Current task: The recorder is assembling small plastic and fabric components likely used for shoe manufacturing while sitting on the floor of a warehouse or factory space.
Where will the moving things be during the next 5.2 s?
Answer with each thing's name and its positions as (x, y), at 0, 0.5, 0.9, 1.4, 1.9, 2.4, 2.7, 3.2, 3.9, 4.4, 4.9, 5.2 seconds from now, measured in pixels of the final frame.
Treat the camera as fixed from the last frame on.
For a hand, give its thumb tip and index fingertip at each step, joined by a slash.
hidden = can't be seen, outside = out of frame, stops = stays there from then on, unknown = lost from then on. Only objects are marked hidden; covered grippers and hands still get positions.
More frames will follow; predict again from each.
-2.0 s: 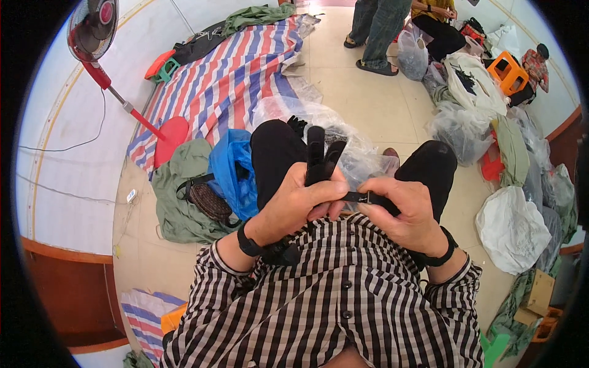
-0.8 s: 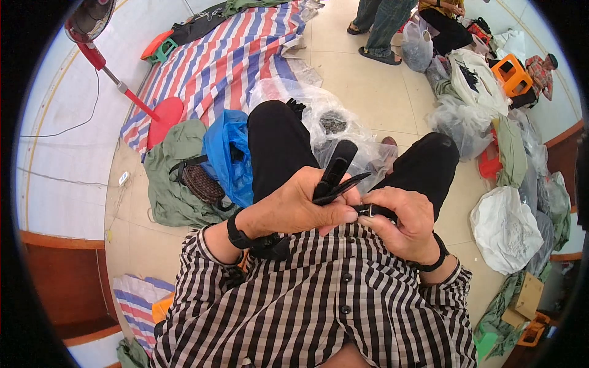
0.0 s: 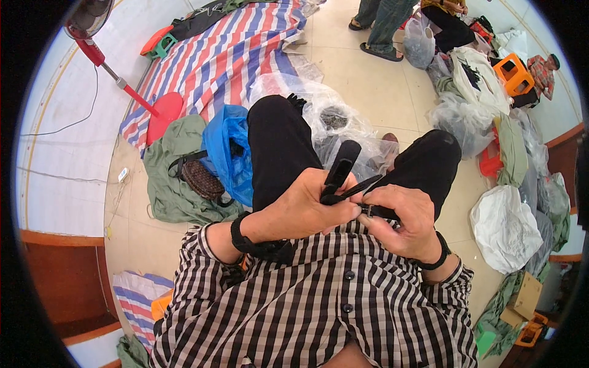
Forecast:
black strap with metal buckle: (370, 211) (360, 209) (359, 201) (361, 188) (387, 164) (366, 165) (363, 166) (362, 158) (370, 136) (365, 140) (365, 140) (362, 136)
bunch of black straps: (339, 177) (341, 185) (341, 173) (332, 153) (317, 143) (339, 147) (338, 152) (332, 148) (341, 142) (339, 143) (342, 145) (341, 152)
left hand: (356, 210)/(357, 207) (352, 207)/(345, 205) (354, 199)/(351, 208) (351, 180)/(351, 186) (343, 160)/(351, 153) (360, 177)/(359, 175) (361, 176)/(362, 174) (357, 168)/(359, 166) (364, 148)/(370, 143) (355, 151)/(364, 148) (354, 149)/(360, 148) (352, 152)/(359, 149)
right hand: (362, 217)/(368, 199) (371, 211)/(368, 200) (366, 203)/(369, 198) (364, 196)/(362, 179) (385, 175)/(373, 158) (374, 171)/(362, 155) (379, 160)/(369, 151) (378, 140)/(373, 132) (384, 142)/(378, 144) (378, 145)/(374, 153) (376, 143)/(371, 151) (374, 143)/(369, 149)

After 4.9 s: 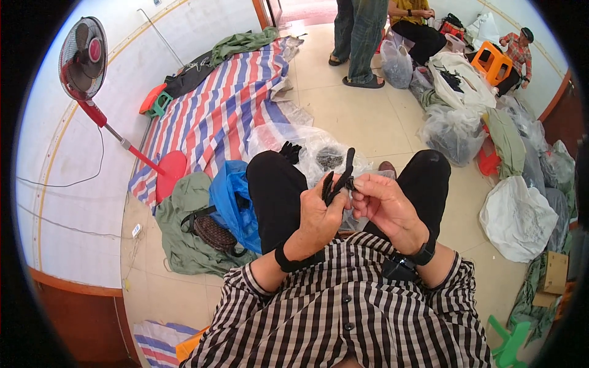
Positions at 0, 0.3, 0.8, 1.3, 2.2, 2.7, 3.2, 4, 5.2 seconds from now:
black strap with metal buckle: (350, 180) (346, 178) (345, 182) (339, 185) (353, 196) (347, 194) (352, 189) (272, 130) hidden
bunch of black straps: (331, 189) (330, 195) (331, 201) (332, 212) (322, 209) (314, 202) (316, 196) (251, 147) (234, 165)
left hand: (342, 190)/(347, 188) (340, 193)/(346, 190) (342, 199)/(349, 195) (344, 207)/(347, 203) (349, 210)/(352, 204) (343, 204)/(348, 195) (344, 202)/(344, 200) (265, 152)/(266, 154) (249, 167)/(255, 166)
right hand: (359, 181)/(357, 190) (357, 182)/(354, 188) (356, 185)/(356, 185) (352, 195)/(349, 185) (360, 185)/(361, 188) (359, 176)/(356, 179) (354, 190)/(348, 190) (361, 187)/(357, 186) (333, 134)/(332, 138)

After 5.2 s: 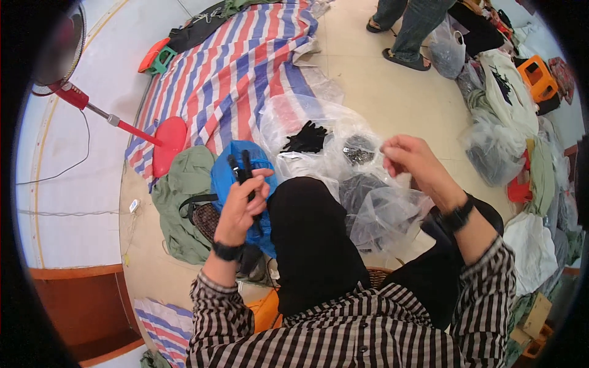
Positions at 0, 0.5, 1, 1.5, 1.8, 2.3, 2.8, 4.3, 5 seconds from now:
bunch of black straps: (243, 173) (316, 196) (309, 196) (309, 199) (319, 188) (328, 217) (370, 282) (375, 275) (379, 295)
black strap: hidden hidden hidden hidden hidden hidden hidden (387, 283) (402, 309)
small metal buckle: hidden hidden hidden (361, 158) (360, 148) (384, 197) (391, 303) (419, 295) (423, 295)
left hand: (264, 180)/(272, 175) (331, 208)/(345, 207) (337, 211)/(350, 213) (333, 217)/(351, 217) (339, 210)/(353, 213) (346, 231)/(356, 229) (382, 299)/(382, 310) (385, 288)/(395, 288) (394, 314)/(387, 315)
right hand: (389, 153)/(386, 156) (369, 170)/(367, 171) (356, 173)/(353, 169) (364, 158)/(364, 159) (363, 146)/(361, 148) (390, 191)/(382, 194) (399, 305)/(393, 299) (420, 301)/(418, 291) (428, 299)/(421, 288)

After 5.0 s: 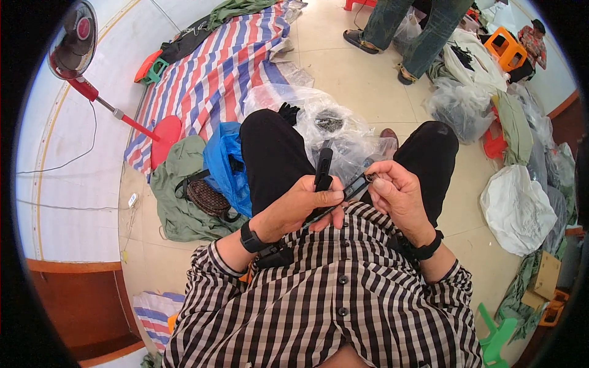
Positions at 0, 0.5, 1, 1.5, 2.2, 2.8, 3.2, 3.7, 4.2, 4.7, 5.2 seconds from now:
bunch of black straps: (323, 172) (329, 168) (331, 171) (345, 167) (337, 168) (339, 169) (311, 150) (341, 176) (309, 167) (277, 166) (298, 165)
black strap: (351, 190) (356, 189) (359, 191) (367, 195) (369, 194) (372, 186) (373, 184) (355, 186) (354, 191) (340, 189) (335, 194)
small metal buckle: (370, 178) (372, 176) (372, 184) (367, 196) (369, 195) (370, 186) (378, 179) (369, 186) (360, 192) (349, 188) (331, 194)
left hand: (342, 192)/(340, 201) (348, 191)/(348, 200) (348, 192)/(345, 206) (362, 193)/(360, 206) (360, 192)/(361, 206) (362, 188)/(362, 204) (335, 165)/(344, 170) (348, 181)/(345, 185) (336, 184)/(338, 196) (314, 184)/(322, 195) (325, 188)/(316, 205)
right hand: (376, 179)/(367, 173) (377, 179)/(370, 171) (377, 189)/(375, 177) (372, 199)/(366, 184) (376, 195)/(369, 184) (375, 187)/(366, 182) (379, 185)/(378, 179) (362, 194)/(367, 186) (357, 201)/(361, 188) (343, 198)/(340, 183) (339, 202)/(343, 190)

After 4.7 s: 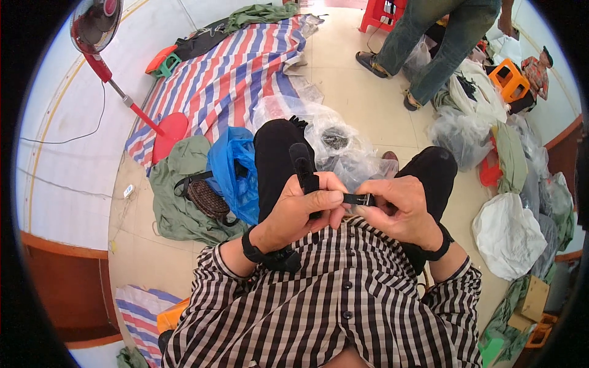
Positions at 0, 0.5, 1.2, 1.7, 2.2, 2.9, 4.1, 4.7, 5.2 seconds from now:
bunch of black straps: (305, 172) (323, 174) (314, 182) (322, 209) (330, 228) (338, 229) (335, 191) (306, 166) (333, 169)
black strap: (360, 199) (354, 203) (359, 212) (355, 223) (359, 232) (362, 230) (365, 203) (372, 180) (366, 174)
small metal buckle: (367, 199) (350, 203) (367, 211) (357, 223) (355, 234) (357, 233) (360, 204) (377, 174) (365, 175)
left hand: (339, 192)/(343, 203) (346, 196)/(336, 212) (346, 208)/(347, 225) (345, 225)/(344, 228) (348, 233)/(348, 232) (349, 231)/(351, 223) (353, 204)/(348, 215) (339, 182)/(344, 182) (358, 190)/(357, 192)
right hand: (360, 208)/(359, 193) (355, 211)/(361, 200) (361, 222)/(357, 204) (356, 231)/(357, 214) (356, 241)/(356, 222) (358, 239)/(361, 222) (364, 213)/(368, 201) (372, 184)/(361, 178) (369, 177)/(359, 170)

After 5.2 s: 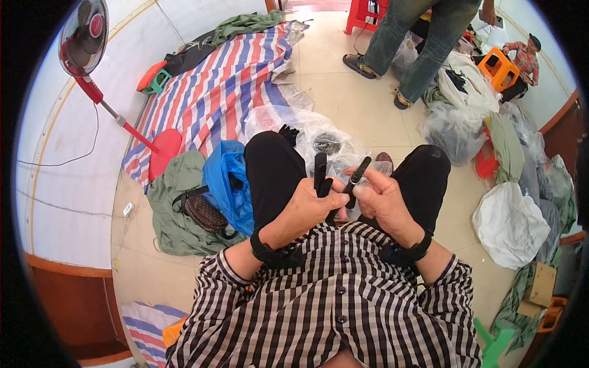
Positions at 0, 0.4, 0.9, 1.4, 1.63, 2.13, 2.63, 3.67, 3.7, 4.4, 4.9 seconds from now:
bunch of black straps: (321, 178) (324, 183) (325, 186) (324, 184) (316, 183) (325, 191) (324, 194) (329, 180) (329, 180) (333, 196) (336, 203)
black strap: (354, 180) (354, 187) (357, 193) (356, 191) (346, 177) (347, 170) (353, 178) (356, 170) (356, 171) (350, 171) (352, 175)
small metal buckle: (353, 181) (350, 191) (355, 193) (353, 195) (343, 183) (346, 176) (353, 183) (353, 176) (353, 177) (351, 177) (356, 182)
left hand: (347, 197)/(347, 199) (350, 202)/(352, 185) (347, 208)/(347, 200) (348, 204)/(352, 201) (341, 194)/(344, 187) (341, 185)/(345, 177) (346, 194)/(350, 186) (348, 186)/(352, 183) (348, 185)/(352, 183) (346, 185)/(348, 180) (348, 192)/(348, 187)
right hand: (358, 183)/(347, 177) (370, 172)/(361, 170) (371, 174)/(369, 179) (367, 179)/(363, 179) (375, 175)/(371, 173) (362, 170)/(358, 172) (365, 169)/(363, 175) (364, 176)/(364, 184) (364, 176)/(364, 184) (362, 172)/(363, 180) (363, 171)/(364, 178)

